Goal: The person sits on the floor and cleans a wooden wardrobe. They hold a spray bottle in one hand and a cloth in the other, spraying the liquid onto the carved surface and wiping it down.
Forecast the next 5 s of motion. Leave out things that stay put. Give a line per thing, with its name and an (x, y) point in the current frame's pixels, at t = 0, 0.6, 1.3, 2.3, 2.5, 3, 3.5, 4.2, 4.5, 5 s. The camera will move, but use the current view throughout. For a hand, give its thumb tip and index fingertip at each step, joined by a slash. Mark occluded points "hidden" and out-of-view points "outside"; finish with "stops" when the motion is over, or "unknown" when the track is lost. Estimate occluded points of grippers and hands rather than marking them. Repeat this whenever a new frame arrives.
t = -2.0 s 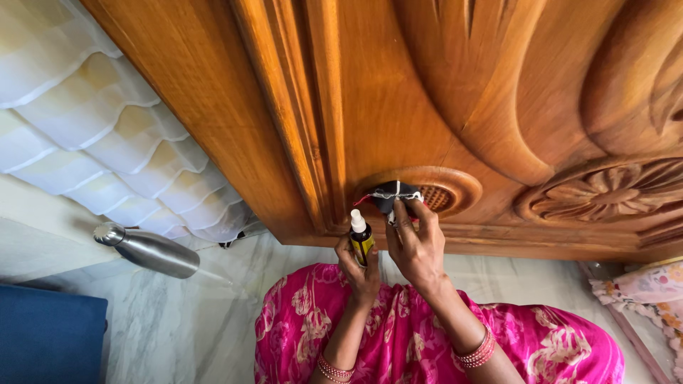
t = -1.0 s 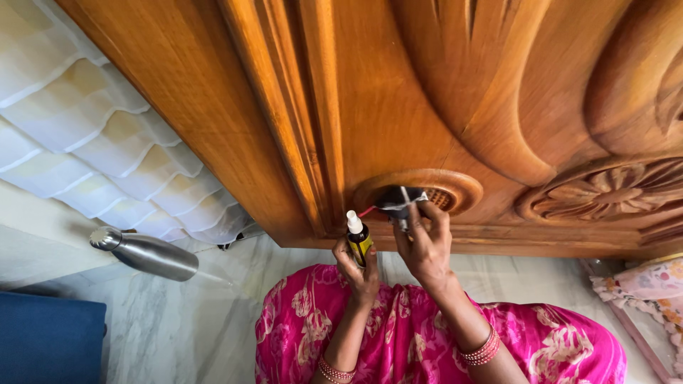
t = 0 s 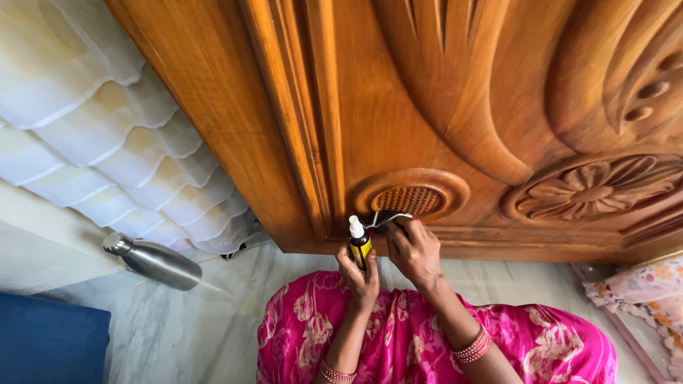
red, black and white cloth: (388, 221) (409, 224) (426, 215) (396, 225) (393, 226) (392, 227) (411, 226) (432, 220) (417, 224) (422, 225)
right hand: (391, 232)/(388, 219) (419, 230)/(415, 220) (428, 223)/(434, 211) (403, 237)/(404, 223) (398, 238)/(396, 221) (401, 236)/(394, 221) (420, 233)/(414, 217) (436, 228)/(436, 213) (422, 234)/(422, 218) (431, 230)/(427, 216)

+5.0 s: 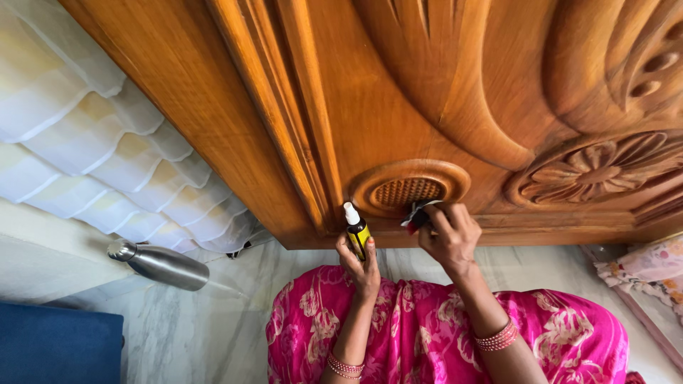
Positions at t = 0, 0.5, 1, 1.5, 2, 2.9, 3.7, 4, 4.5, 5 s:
red, black and white cloth: (423, 214) (465, 196) (451, 205) (444, 208) (439, 210) (436, 213) (431, 215) (428, 216) (398, 225) (407, 220)
right hand: (432, 218)/(428, 205) (461, 200)/(468, 192) (449, 211)/(455, 200) (444, 216)/(448, 204) (440, 216)/(446, 206) (435, 219)/(443, 213) (431, 220)/(439, 212) (427, 221)/(434, 213) (400, 232)/(400, 223) (415, 227)/(409, 211)

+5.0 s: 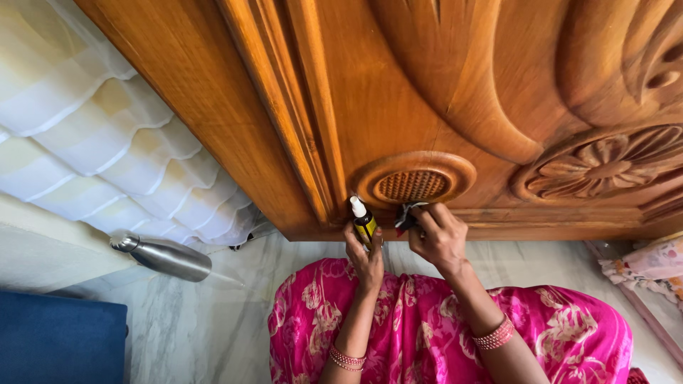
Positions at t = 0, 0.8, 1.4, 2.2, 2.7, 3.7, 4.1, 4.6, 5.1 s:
red, black and white cloth: (411, 217) (451, 183) (437, 177) (461, 185) (423, 178) (380, 207) (389, 210) (390, 210) (397, 199)
right hand: (419, 224)/(413, 207) (453, 199)/(459, 182) (416, 203)/(413, 184) (427, 204)/(448, 179) (382, 227)/(398, 177) (358, 237)/(361, 205) (369, 233)/(370, 212) (377, 230)/(374, 217) (365, 237)/(378, 195)

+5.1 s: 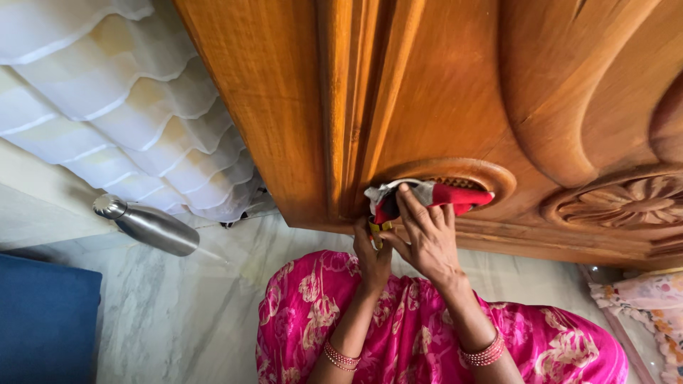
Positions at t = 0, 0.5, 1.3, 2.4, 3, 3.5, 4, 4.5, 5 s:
red, black and white cloth: (422, 198) (461, 188) (449, 184) (516, 184) (558, 186) (560, 184) (551, 179) (604, 186) (571, 190)
right hand: (381, 235)/(402, 192) (420, 217)/(442, 181) (388, 235)/(410, 181) (447, 204)/(507, 170) (489, 197)/(568, 171) (470, 203)/(560, 168) (472, 204)/(544, 164) (528, 187)/(617, 167) (478, 192)/(577, 174)

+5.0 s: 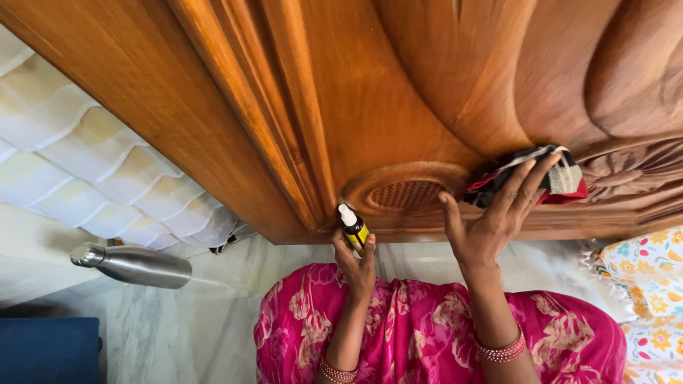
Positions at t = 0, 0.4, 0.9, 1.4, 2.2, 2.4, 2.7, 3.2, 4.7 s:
red, black and white cloth: (528, 178) (521, 171) (556, 171) (559, 171) (573, 170) (560, 174) (525, 175) (548, 171) (482, 182)
right hand: (439, 190)/(531, 161) (449, 188)/(508, 155) (483, 179)/(554, 148) (475, 182)/(562, 153) (492, 182)/(563, 149) (478, 188)/(555, 155) (441, 191)/(518, 159) (470, 189)/(542, 154) (412, 204)/(464, 167)

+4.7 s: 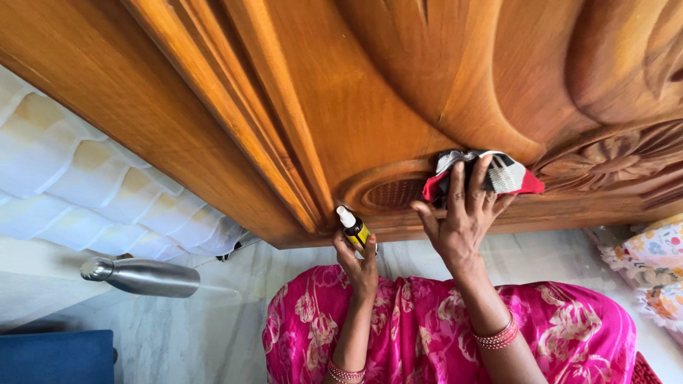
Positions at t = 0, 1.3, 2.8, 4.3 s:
small dark spray bottle with yellow label and white nozzle: (354, 231) (351, 230) (423, 195) (411, 196)
red, black and white cloth: (480, 177) (496, 162) (537, 147) (519, 153)
left hand: (372, 237)/(348, 226) (369, 237)/(346, 225) (440, 204)/(407, 177) (430, 207)/(396, 176)
right hand: (412, 203)/(461, 163) (426, 183)/(484, 146) (479, 164)/(516, 131) (487, 168)/(488, 143)

